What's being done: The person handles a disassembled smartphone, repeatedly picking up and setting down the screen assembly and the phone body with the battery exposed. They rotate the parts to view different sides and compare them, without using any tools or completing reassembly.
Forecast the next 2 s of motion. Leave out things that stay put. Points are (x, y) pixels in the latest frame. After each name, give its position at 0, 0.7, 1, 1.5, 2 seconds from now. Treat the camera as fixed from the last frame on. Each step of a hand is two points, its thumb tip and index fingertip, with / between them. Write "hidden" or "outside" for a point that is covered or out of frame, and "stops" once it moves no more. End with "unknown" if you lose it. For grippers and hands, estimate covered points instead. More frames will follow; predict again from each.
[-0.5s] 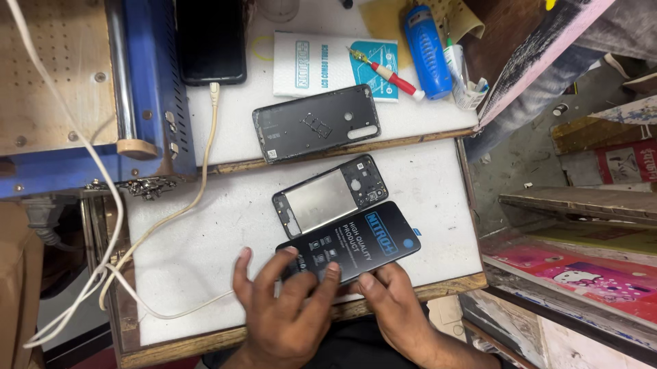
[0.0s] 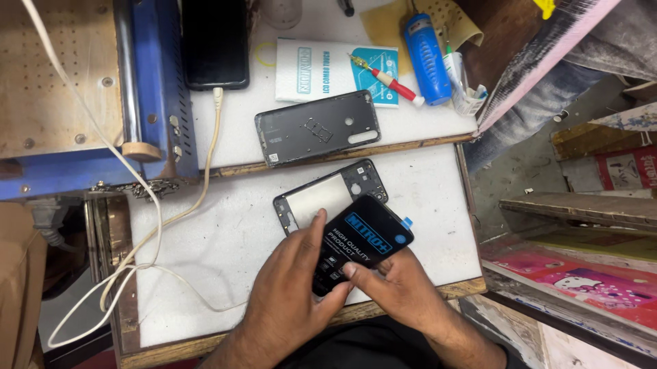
black phone screen assembly with NITRO+ film: (354, 244) (336, 233) (336, 233) (344, 229) (346, 228)
right hand: (355, 271)/(344, 256) (368, 248)/(359, 233) (369, 248)/(363, 233) (378, 245)/(366, 227) (376, 257)/(369, 226)

